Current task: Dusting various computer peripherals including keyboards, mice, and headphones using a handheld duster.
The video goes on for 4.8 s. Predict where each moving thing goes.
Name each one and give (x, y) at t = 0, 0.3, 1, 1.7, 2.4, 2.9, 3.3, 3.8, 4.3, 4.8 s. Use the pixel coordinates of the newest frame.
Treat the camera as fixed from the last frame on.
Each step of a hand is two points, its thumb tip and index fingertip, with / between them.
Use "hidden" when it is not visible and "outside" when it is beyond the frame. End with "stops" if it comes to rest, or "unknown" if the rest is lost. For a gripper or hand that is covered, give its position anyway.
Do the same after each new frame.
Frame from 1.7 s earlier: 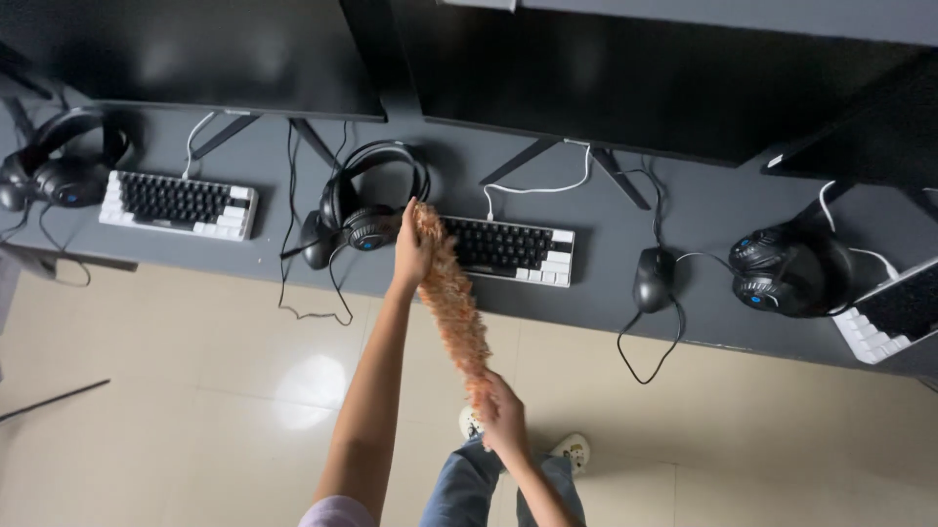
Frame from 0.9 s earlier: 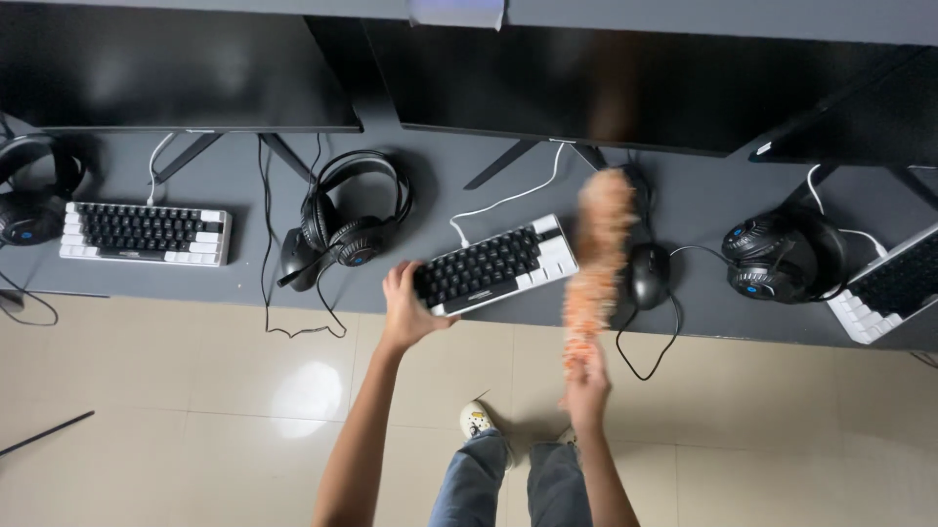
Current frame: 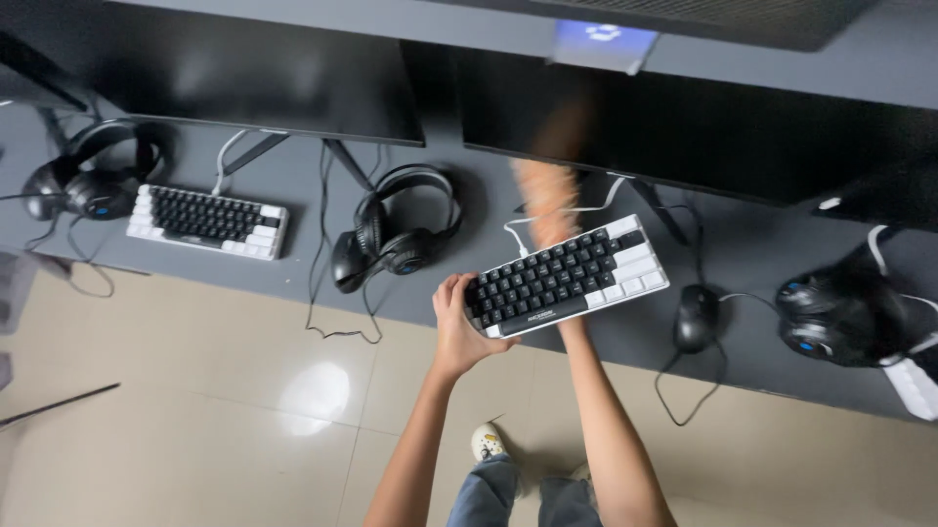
orange fluffy duster: (548, 202) (552, 192) (507, 331) (443, 348) (581, 310) (567, 235) (545, 206) (541, 238) (571, 354) (510, 390)
black and white keyboard: (566, 278) (576, 227) (642, 301) (639, 349) outside stops
black headset with microphone: (407, 220) (407, 220) (407, 220) (407, 220) (471, 268) (470, 296) (468, 294) (489, 297) (602, 329) (595, 280)
left hand: (514, 339)/(474, 277) (522, 328)/(479, 269) (517, 331)/(488, 272) (526, 306)/(497, 245) (470, 304)/(472, 258) (464, 341)/(450, 288) (467, 349)/(439, 299) (477, 351)/(453, 298) (554, 346)/(567, 299) (555, 306)/(583, 272)
right hand: (553, 282)/(557, 275) (554, 267)/(561, 252) (544, 409)/(540, 391) (503, 440)/(497, 415) (577, 390)/(582, 370) (595, 297)/(596, 279) (552, 243)/(551, 229) (585, 309)/(581, 293) (595, 440)/(600, 417) (561, 470)/(555, 450)

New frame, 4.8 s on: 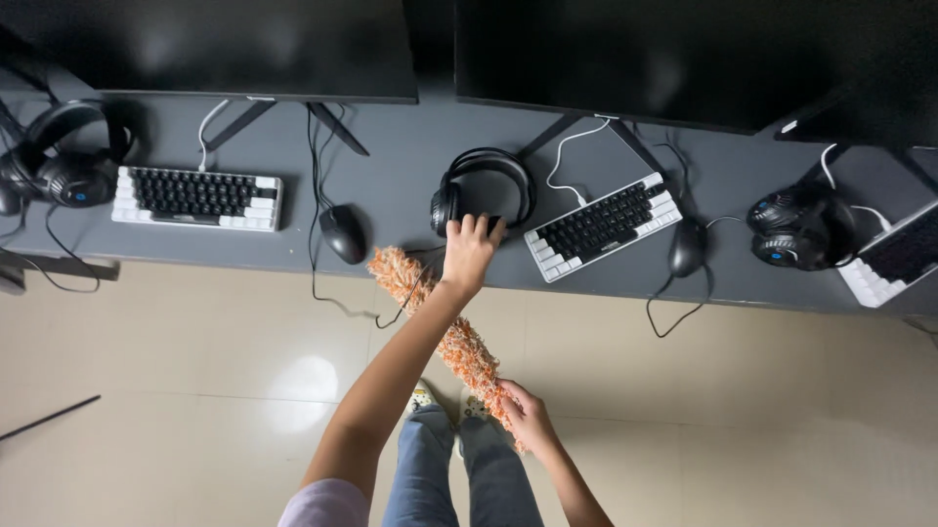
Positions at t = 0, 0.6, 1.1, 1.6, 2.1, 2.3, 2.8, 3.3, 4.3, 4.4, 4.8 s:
orange fluffy duster: (451, 337) (470, 353) (422, 281) (492, 250) (517, 200) (440, 175) (501, 211) (506, 369) (477, 286) (475, 274) (455, 275)
black headset with microphone: (482, 198) (537, 230) stops
black wired mouse: (343, 234) (343, 234) (296, 236) (422, 242) (386, 251) (391, 250) (414, 252) (465, 242) (627, 295) stops
left hand: (480, 251)/(500, 216) (416, 304)/(419, 294) (365, 254)/(334, 232) (460, 264)/(439, 230) (431, 289)/(418, 245) (439, 294)/(425, 247) (450, 282)/(428, 243) (482, 264)/(455, 226) (411, 280)/(389, 251) (387, 280)/(366, 257) (380, 274)/(350, 243)
right hand: (502, 399)/(497, 384) (520, 386)/(506, 379) (471, 351)/(468, 328) (515, 340)/(518, 317) (503, 273)/(503, 252) (479, 229)/(478, 217) (513, 294)/(512, 277) (544, 438)/(542, 422) (501, 369)/(508, 345) (492, 367)/(497, 343) (446, 373)/(450, 353)

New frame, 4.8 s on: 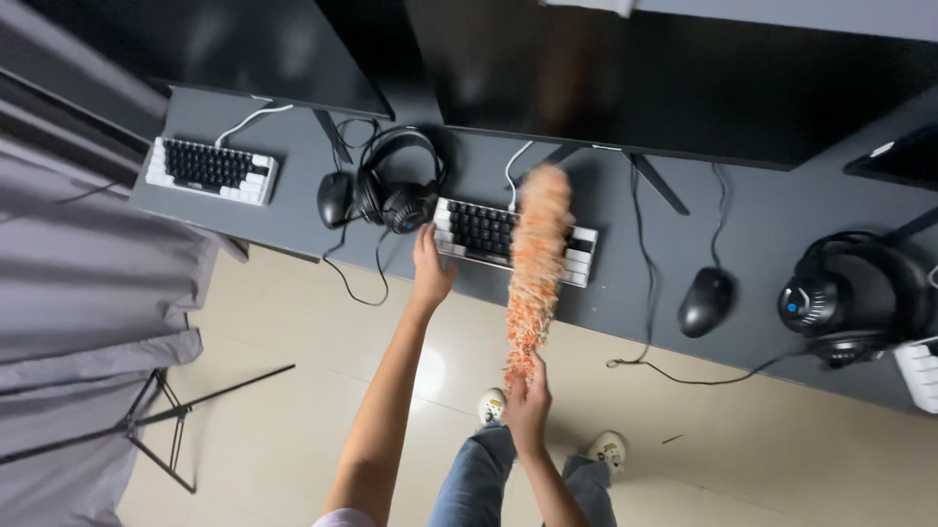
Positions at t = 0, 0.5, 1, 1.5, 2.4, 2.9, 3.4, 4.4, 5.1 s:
orange fluffy duster: (536, 272) (630, 296) (640, 299) (599, 199) (542, 169) (602, 248) (449, 405) (531, 294) (543, 212)
black and white keyboard: (510, 242) (522, 256) (550, 294) (574, 287) (564, 238) (602, 297) (685, 409) outside outside
black headset with microphone: (399, 179) (399, 179) (399, 179) (399, 179) (399, 179) (399, 179) (399, 179) (445, 258) (457, 335)
left hand: (454, 260)/(429, 225) (477, 287)/(475, 214) (497, 342)/(475, 279) (513, 337)/(480, 277) (514, 322)/(479, 261) (519, 331)/(487, 265) (534, 336)/(517, 265) (486, 289)/(450, 255) (479, 376)/(461, 352)
right hand: (515, 373)/(521, 353) (625, 398)/(637, 377) (646, 392)/(654, 371) (586, 312)/(588, 300) (557, 194)/(557, 180) (604, 355)/(599, 342) (520, 475)/(510, 459) (541, 381)/(551, 357) (568, 260)/(564, 236)

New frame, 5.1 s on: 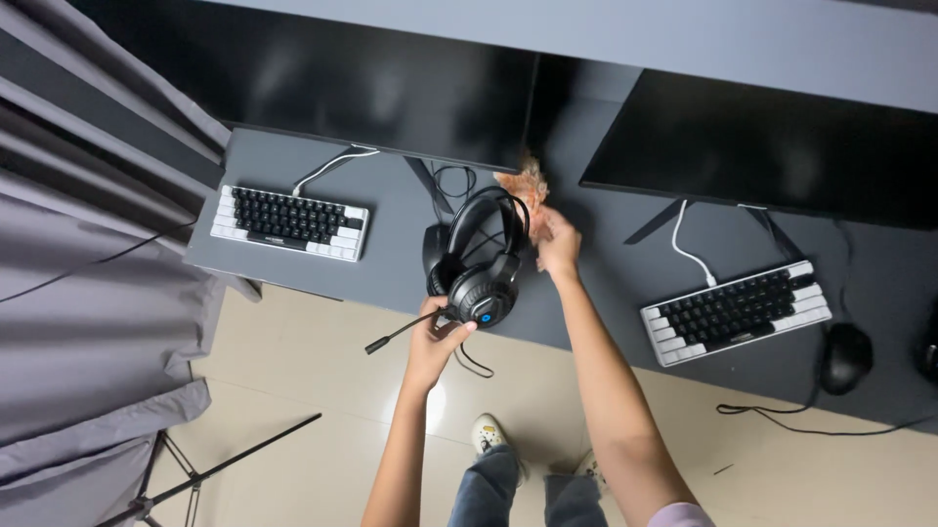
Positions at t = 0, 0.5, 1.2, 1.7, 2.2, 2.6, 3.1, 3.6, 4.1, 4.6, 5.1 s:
orange fluffy duster: (526, 190) (637, 225) (467, 380) (516, 374) (426, 411) (487, 337) (580, 330) (603, 281) (500, 214) (539, 272) (572, 343)
black headset with microphone: (479, 261) (503, 276) (539, 294) (536, 279) (679, 337) stops
black wired mouse: (435, 246) (435, 246) (435, 246) (435, 246) (435, 246) (435, 246) (514, 354) (475, 451) (429, 353) (468, 354) (535, 334)
left hand: (474, 326)/(457, 305) (481, 338)/(470, 317) (529, 330)/(507, 303) (508, 321)/(501, 286) (408, 369)/(402, 352) (436, 311)/(412, 294) (518, 298)/(487, 252) (496, 339)/(457, 302) (489, 328)/(448, 294) (488, 327)/(448, 296) (533, 309)/(495, 268)
right hand: (547, 235)/(544, 213) (600, 287)/(608, 270) (511, 459)/(508, 440) (536, 431)/(530, 409) (488, 446)/(472, 428) (534, 441)/(533, 414) (583, 428)/(592, 407) (576, 361)/(583, 342) (528, 233)/(529, 220) (566, 348)/(563, 334) (606, 451)/(607, 430)

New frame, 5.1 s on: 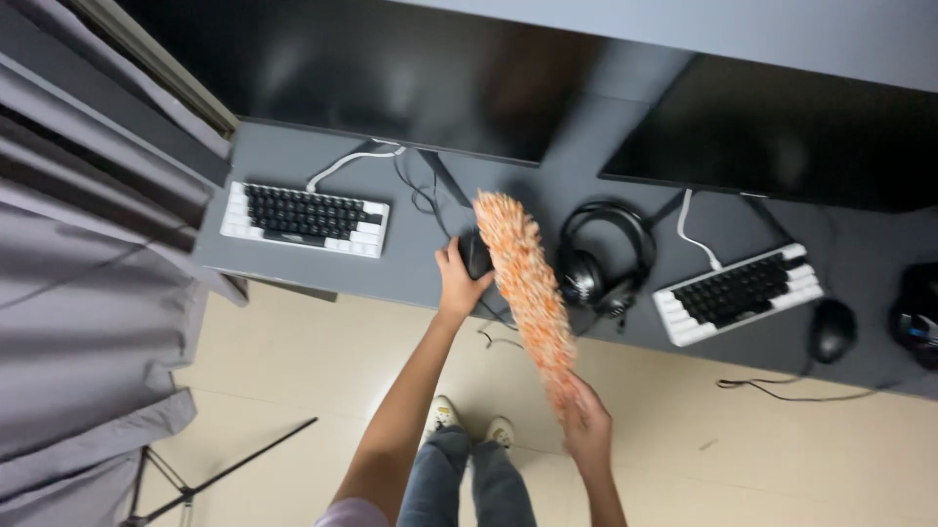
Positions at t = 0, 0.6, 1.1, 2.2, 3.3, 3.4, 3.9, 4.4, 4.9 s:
orange fluffy duster: (529, 296) (521, 301) (485, 291) (545, 277) (482, 201) (444, 201) (463, 205) (453, 244) (443, 380)
black wired mouse: (475, 253) (470, 268) (597, 265) stops
black and white keyboard: (305, 220) (305, 220) (305, 220) (416, 250) (449, 271) (446, 270) (446, 277) (459, 285) (460, 280)
left hand: (492, 271)/(452, 236) (483, 281)/(453, 242) (388, 304)/(380, 290) (431, 292)/(428, 225) (465, 318)/(436, 254) (463, 318)/(435, 254) (463, 316)/(435, 253) (476, 323)/(459, 250) (479, 317)/(487, 248)
right hand: (567, 391)/(567, 373) (569, 386)/(565, 364) (513, 374)/(516, 353) (555, 374)/(559, 353) (479, 237)/(476, 225) (475, 227)/(467, 219) (467, 234)/(461, 228) (500, 352)/(492, 336) (488, 417)/(480, 400)

